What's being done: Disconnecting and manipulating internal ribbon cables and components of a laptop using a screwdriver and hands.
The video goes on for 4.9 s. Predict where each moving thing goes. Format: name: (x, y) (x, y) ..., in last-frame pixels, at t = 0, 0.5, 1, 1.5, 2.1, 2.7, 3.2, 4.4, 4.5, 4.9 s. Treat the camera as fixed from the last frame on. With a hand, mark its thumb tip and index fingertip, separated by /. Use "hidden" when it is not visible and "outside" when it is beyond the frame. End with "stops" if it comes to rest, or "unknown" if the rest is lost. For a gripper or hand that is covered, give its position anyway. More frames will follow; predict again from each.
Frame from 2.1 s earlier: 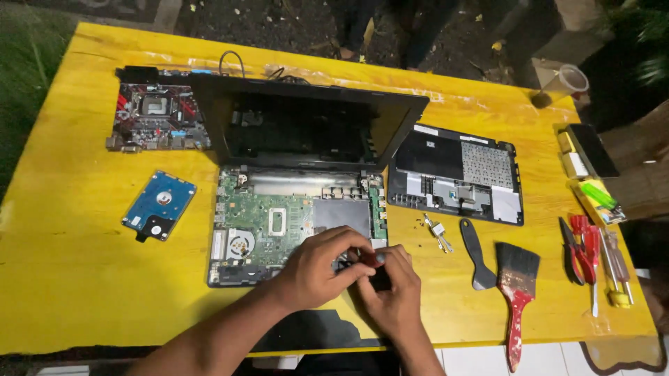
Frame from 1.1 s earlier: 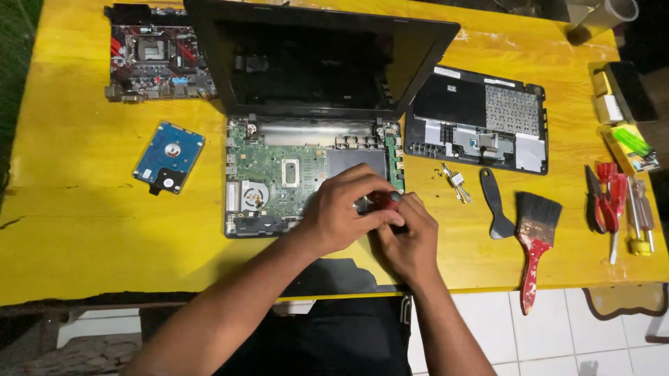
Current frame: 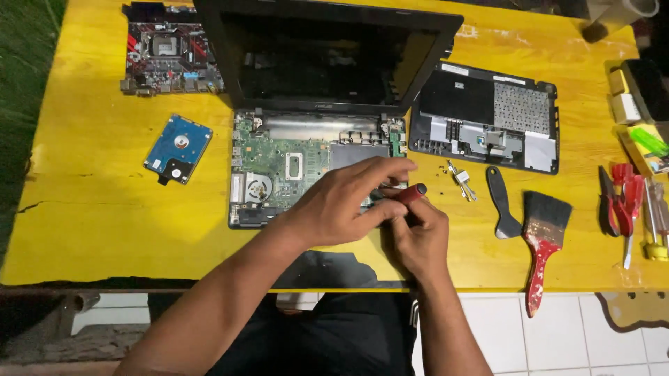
small red-handled screwdriver: (402, 198) (411, 195) (404, 195) (405, 209) (397, 198) (411, 191) (416, 185) (428, 184) stops
left hand: (401, 205)/(411, 168) (362, 214)/(366, 208) (372, 223)/(371, 226) (370, 223)/(371, 226) (371, 223)/(370, 226) (370, 221)/(370, 225) (372, 207)/(372, 216) (370, 209)/(367, 205) (371, 209)/(369, 205) (377, 211)/(379, 212)
right hand: (388, 200)/(388, 207) (392, 202)/(394, 186) (385, 204)/(385, 193) (384, 208)/(379, 198) (381, 204)/(387, 194) (394, 199)/(397, 180) (398, 195)/(402, 176) (409, 194)/(414, 176) stops

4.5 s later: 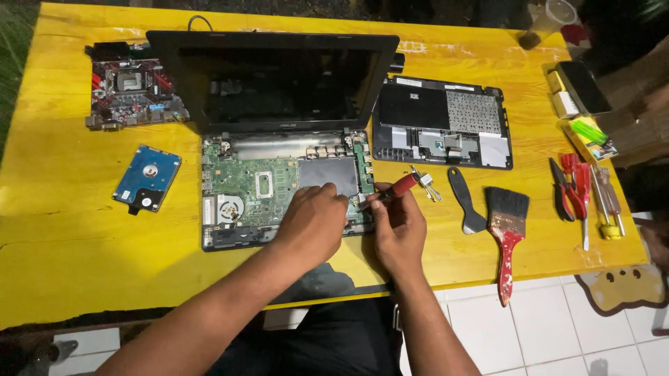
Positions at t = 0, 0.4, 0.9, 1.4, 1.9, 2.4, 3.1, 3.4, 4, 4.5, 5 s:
small red-handled screwdriver: (392, 190) (390, 192) (389, 191) (369, 203) (372, 207) (392, 202) (403, 234) (399, 219) stops
left hand: (342, 219)/(341, 216) (347, 220)/(350, 220) (336, 222)/(339, 228) (335, 222)/(340, 221) (339, 228)/(340, 226) (338, 236)/(341, 235) (328, 236)/(326, 235) (328, 235)/(326, 234) (329, 236)/(325, 234) (330, 234)/(328, 230) (330, 237)/(329, 219)
right hand: (374, 201)/(377, 184) (374, 202)/(377, 184) (370, 204)/(372, 187) (358, 213)/(357, 199) (359, 214)/(357, 202) (375, 208)/(376, 196) (404, 248)/(412, 237) (384, 234)/(387, 226) (348, 221)/(352, 217) (412, 186)/(416, 184) (359, 222)/(356, 208)

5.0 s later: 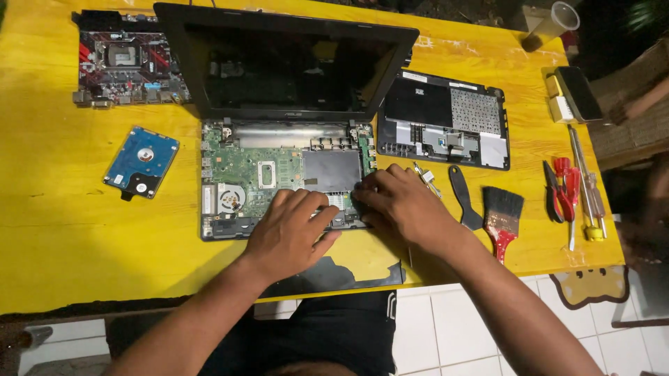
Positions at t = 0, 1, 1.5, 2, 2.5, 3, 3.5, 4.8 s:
white ribbon cable with blue tip: (334, 201) (334, 201) (317, 206) (317, 207) (324, 209) (317, 205) (332, 199) (332, 198)
left hand: (335, 230)/(335, 212) (294, 204)/(314, 186) (294, 204)/(311, 193) (306, 203)/(296, 212) (306, 205)/(297, 212) (298, 210)/(302, 197) (298, 210)/(303, 192) (337, 210)/(342, 194)
right hand: (364, 216)/(362, 202) (357, 225)/(360, 197) (324, 220)/(326, 202) (323, 218)/(324, 200) (322, 219)/(327, 199) (320, 220)/(325, 199) (340, 209)/(342, 191) (368, 222)/(376, 203)

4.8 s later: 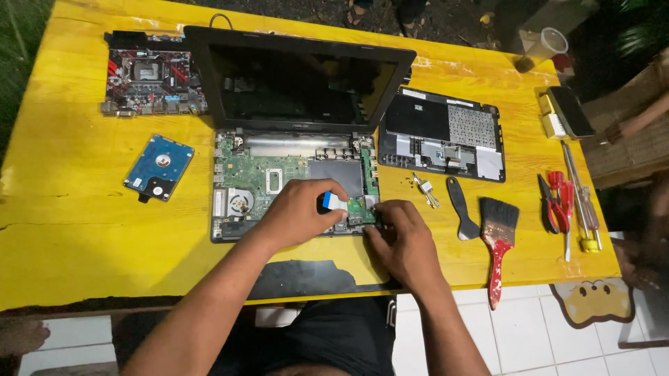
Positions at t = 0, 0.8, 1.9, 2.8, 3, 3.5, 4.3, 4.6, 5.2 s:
small red-handled screwdriver: hidden hidden hidden (405, 136) (404, 137) (388, 139) stops
white ribbon cable with blue tip: (336, 203) (339, 208) (345, 208) (345, 213) (344, 213) (344, 211) stops
left hand: (340, 215)/(345, 200) (343, 225)/(349, 200) (352, 227)/(351, 198) (355, 226)/(351, 194) (354, 228)/(351, 193) (354, 224)/(348, 196) (350, 223)/(351, 199) (350, 225)/(349, 199) (356, 222)/(352, 197)
right hand: (369, 228)/(377, 210) (369, 225)/(373, 213) (400, 222)/(408, 210) (412, 145)/(416, 135) (411, 145)/(416, 136) (393, 146)/(408, 151) (392, 141)/(397, 137) (395, 137)/(399, 133) (387, 129)/(400, 130)

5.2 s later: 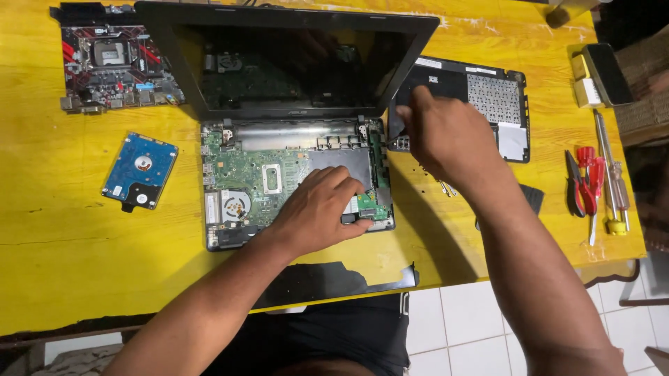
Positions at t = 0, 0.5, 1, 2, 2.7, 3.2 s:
small red-handled screwdriver: (402, 133) (412, 127) (416, 133) (460, 167) (426, 222) (428, 228)
narrow green L-shaped circuit board: (380, 171) (380, 171) (380, 171) (380, 171) (380, 171) (396, 177)
left hand: (365, 222)/(359, 193) (369, 222)/(362, 192) (368, 214)/(371, 198) (363, 204)/(372, 197) (369, 211)/(379, 204) (365, 212)/(376, 207)
right hand: (400, 117)/(415, 116) (414, 138)/(415, 114) (427, 113)/(431, 120) (472, 176)/(469, 165) (436, 198)/(432, 186) (406, 150)/(403, 150)

